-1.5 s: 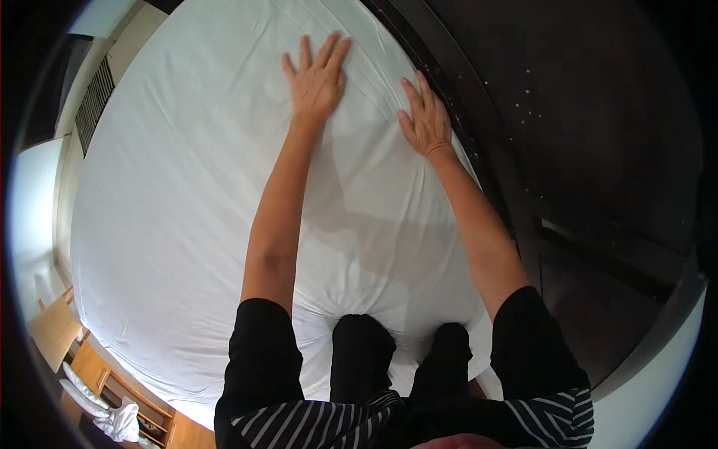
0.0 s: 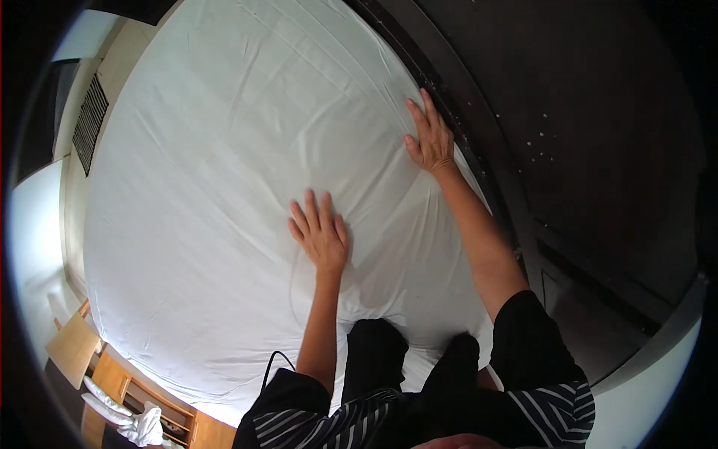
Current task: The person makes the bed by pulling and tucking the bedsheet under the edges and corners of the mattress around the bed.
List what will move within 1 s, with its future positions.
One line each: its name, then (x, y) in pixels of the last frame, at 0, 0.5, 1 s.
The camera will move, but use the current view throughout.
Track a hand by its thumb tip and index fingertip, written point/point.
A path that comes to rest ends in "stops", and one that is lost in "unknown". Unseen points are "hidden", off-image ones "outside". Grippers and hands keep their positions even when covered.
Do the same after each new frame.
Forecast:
white bedsheet: (264, 191) (266, 251) (319, 289)
left hand: (335, 210)/(324, 188) (336, 224)/(327, 202) (338, 226)/(320, 211)
right hand: (407, 133)/(411, 101) (434, 164)/(441, 135) (460, 211)/(472, 184)

